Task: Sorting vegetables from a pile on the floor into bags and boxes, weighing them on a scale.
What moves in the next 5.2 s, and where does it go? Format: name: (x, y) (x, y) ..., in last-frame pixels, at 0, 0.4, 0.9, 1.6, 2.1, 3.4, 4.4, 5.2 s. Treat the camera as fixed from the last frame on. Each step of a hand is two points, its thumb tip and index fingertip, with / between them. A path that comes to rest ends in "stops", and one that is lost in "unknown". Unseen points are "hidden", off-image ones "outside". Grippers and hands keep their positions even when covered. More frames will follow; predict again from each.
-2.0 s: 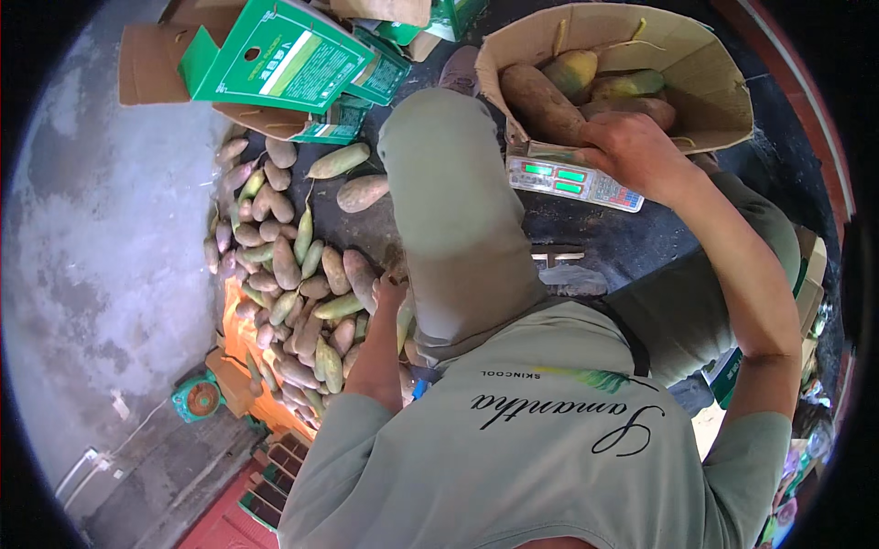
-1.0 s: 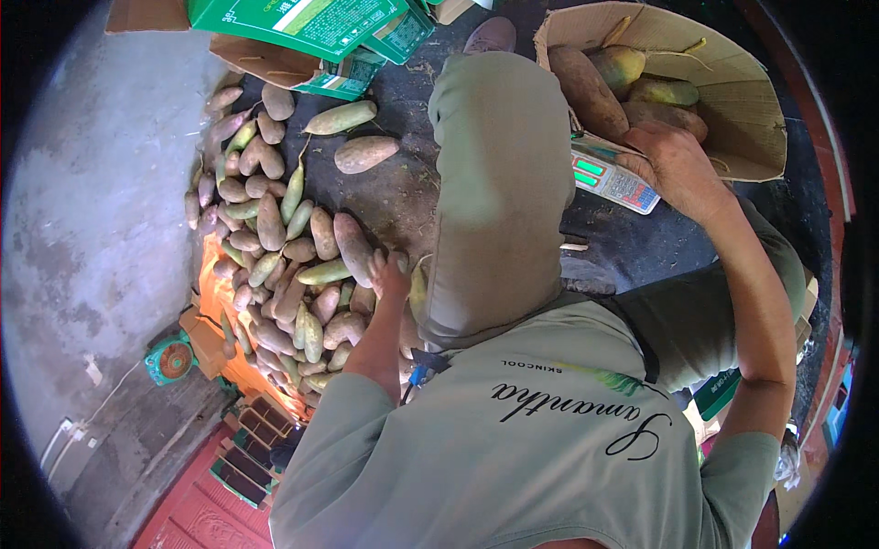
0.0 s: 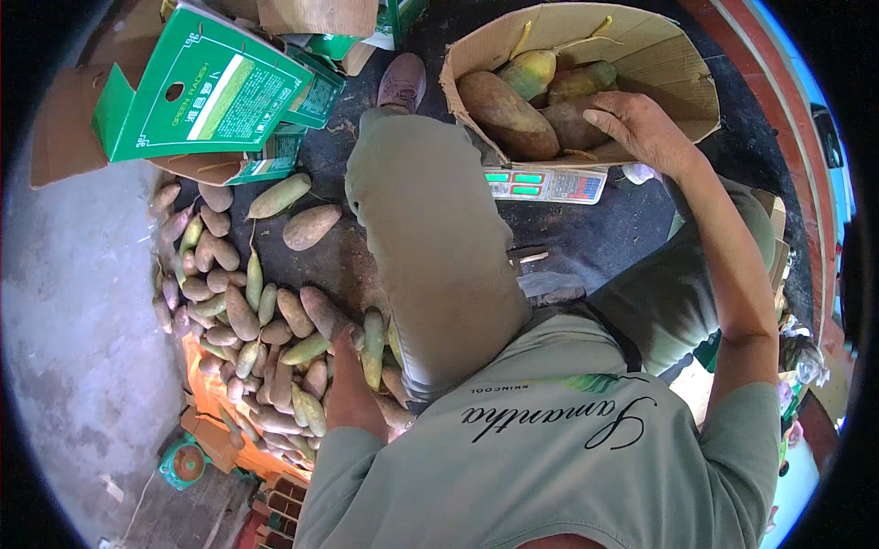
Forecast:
long purplish-brown radish: (325, 314) (327, 310) (345, 295) (334, 299) (325, 303) hidden (329, 299) (364, 292)
left hand: (347, 308)/(336, 317) (347, 304)/(349, 312) (360, 288)/(359, 290) (335, 293)/(324, 292) (341, 275)/(320, 280) (344, 270)/(317, 268) (352, 292)/(318, 282) (376, 321)/(339, 313)
right hand: (592, 117)/(597, 113) (589, 115)/(586, 98) (600, 117)/(602, 103) (625, 113)/(626, 99) (626, 113)/(629, 101) (621, 118)/(623, 101) (646, 72)/(644, 59) (711, 79)/(706, 65)

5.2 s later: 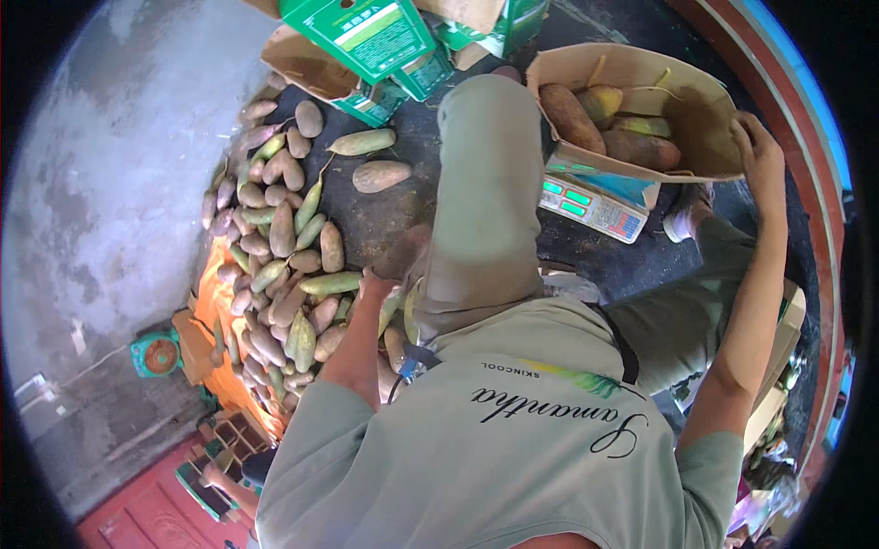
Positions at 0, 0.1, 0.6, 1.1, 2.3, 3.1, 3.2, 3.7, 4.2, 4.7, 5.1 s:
open cardboard produce box with yellow handles: (635, 115) (633, 109) (632, 111) (632, 111) (651, 111) (676, 126) (659, 120) (632, 109) (644, 116) (664, 121) (647, 115)
long purplish-brown radish: (401, 254) (393, 256) (358, 245) hidden (363, 238) stops
plump oval brown radish: (380, 176) (380, 176) (380, 176) (381, 166) (363, 120) (643, 103) stops
green and white radish box with open flaps: (770, 355) (770, 355) (770, 355) (770, 355) (770, 355) (770, 355) (770, 355) (744, 347) (721, 357) (724, 385) (826, 314)
left hand: (401, 284)/(371, 266) (384, 282)/(362, 272) (401, 228)/(380, 207) (388, 192)/(394, 170) (338, 147)/(307, 139) (617, 102)/(605, 87) (599, 109)/(595, 94) (539, 86)/(542, 82) (557, 95)/(558, 91) (592, 93)/(585, 88) (627, 118)/(620, 99)
right hand: (738, 125)/(738, 116) (740, 120)/(740, 112) (763, 138)/(763, 130) (771, 170)/(769, 169) (751, 147)/(753, 145) (757, 144)/(755, 145) (772, 158)/(770, 157) (761, 340)/(774, 346) (726, 382)/(734, 381) (740, 419)/(749, 416) unknown

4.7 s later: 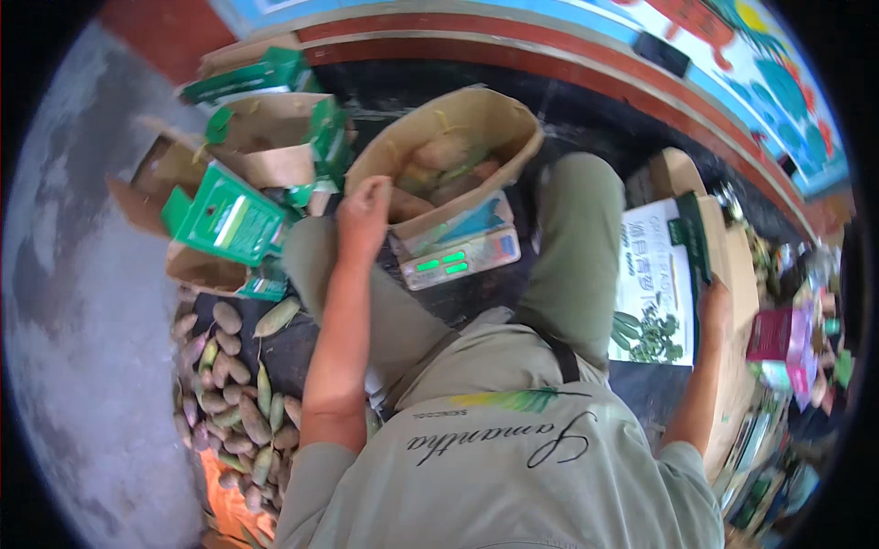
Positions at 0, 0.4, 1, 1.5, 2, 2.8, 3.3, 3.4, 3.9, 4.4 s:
open cardboard produce box with yellow handles: (446, 162) (424, 171) (404, 194) (404, 194) (404, 194) (404, 194) (426, 164) (432, 160) (434, 153) (448, 153)
green and white radish box with open flaps: (670, 279) (676, 143) (288, 19) (115, 291) (199, 386) (217, 355) (222, 350) (220, 357) (223, 371) (223, 371)
left hand: (387, 186)/(384, 184) (415, 184)/(405, 175) (478, 164)/(366, 90) (356, 238)/(191, 275) (298, 344)/(266, 345) (231, 391)/(223, 385) (231, 370)/(197, 380) (226, 351)/(191, 353) (410, 237)/(407, 214) (408, 238)/(408, 231)
right hand: (708, 283)/(714, 273) (762, 207)/(770, 199) outside (176, 208)/(161, 162) (219, 412)/(220, 406) (364, 292)/(354, 288) (515, 121)/(507, 119) (529, 104)/(523, 103) (468, 105)/(464, 100) (455, 118)/(455, 118)

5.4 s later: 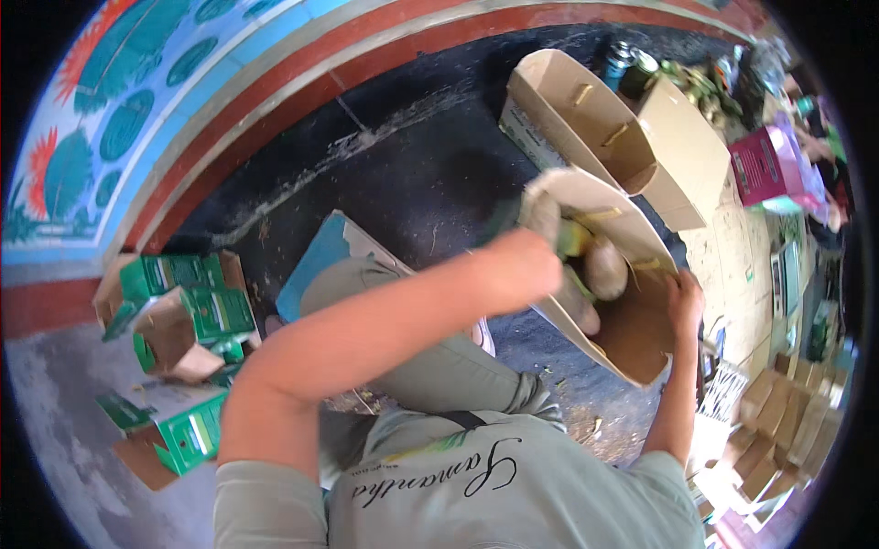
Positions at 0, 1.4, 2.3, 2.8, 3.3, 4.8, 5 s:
open cardboard produce box with yellow handles: (600, 272) (429, 437) stops
open cardboard produce box with yellow handles: (580, 124) (389, 153) (295, 288) (305, 282) (313, 267) (303, 282) (316, 268)
left hand: (525, 281)/(523, 280) (229, 419)/(207, 419) (226, 433)/(208, 435) (232, 427)/(214, 429) (232, 417)/(215, 420) (373, 457)/(356, 456) (370, 457)/(353, 453)
right hand: (673, 278)/(679, 281) (484, 157)/(472, 151) (331, 248)/(323, 253) (349, 235)/(344, 233) (360, 243)/(352, 236) (283, 272)/(289, 249) (284, 249)/(289, 231)

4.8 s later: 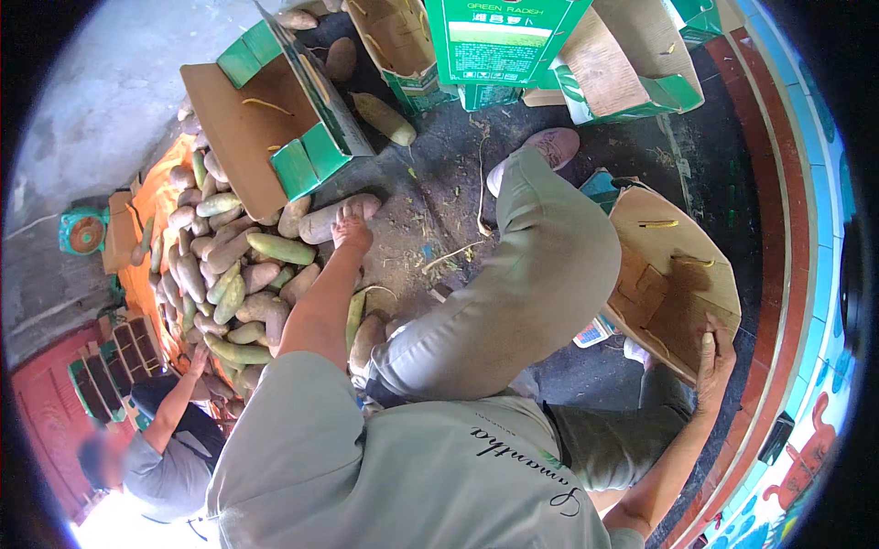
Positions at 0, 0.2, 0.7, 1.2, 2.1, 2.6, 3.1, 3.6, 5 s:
long purplish-brown radish: (338, 218) (337, 220) (337, 232) (368, 236) (354, 209) (626, 147) (702, 317) (642, 275) (634, 282)
open cardboard produce box with yellow handles: (666, 281) (665, 284) (664, 283) (662, 282) (679, 302) (664, 277) (674, 286) (669, 278) (662, 275)
left hand: (365, 230)/(361, 202) (361, 222)/(361, 194) (373, 235)/(369, 222) (381, 238)/(352, 214) (355, 222)/(345, 198) (561, 168)/(516, 62) (688, 291)/(693, 277) (633, 282)/(641, 259) (676, 256)/(692, 250)
right hand: (710, 333)/(711, 316) (718, 325)/(720, 313) (721, 322)/(722, 314) (718, 327)/(721, 316) (646, 343)/(659, 329) (634, 322)/(631, 317) (633, 324)/(632, 320) (628, 327)/(625, 324) (646, 320)/(643, 315)

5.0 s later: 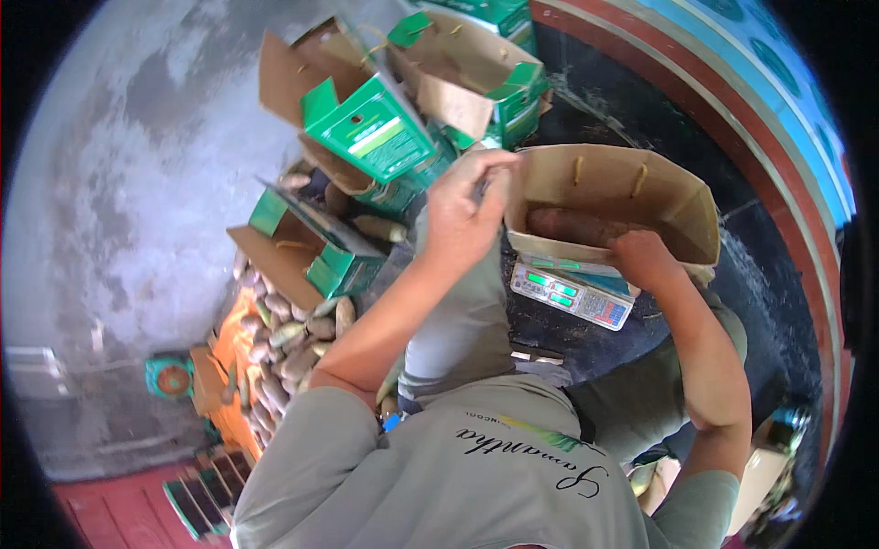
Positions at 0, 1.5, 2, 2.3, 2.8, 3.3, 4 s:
open cardboard produce box with yellow handles: (610, 213) (626, 208) (628, 213) (626, 210) (622, 211) (613, 218) (612, 222)
yellow-green radish with thin root: hidden hidden hidden hidden (427, 407) (414, 363) (520, 194)
left hand: (508, 177)/(518, 164) (440, 391)/(438, 383) (446, 393)/(421, 367) (444, 387)/(422, 366) (436, 374)/(435, 372) (411, 350)/(411, 352) (463, 144)/(480, 164)
right hand: (622, 257)/(621, 257) (647, 265)/(641, 245) (642, 267)/(639, 254) (639, 267)/(638, 252) (636, 269)/(637, 256) (624, 273)/(621, 261) (609, 258)/(603, 253)

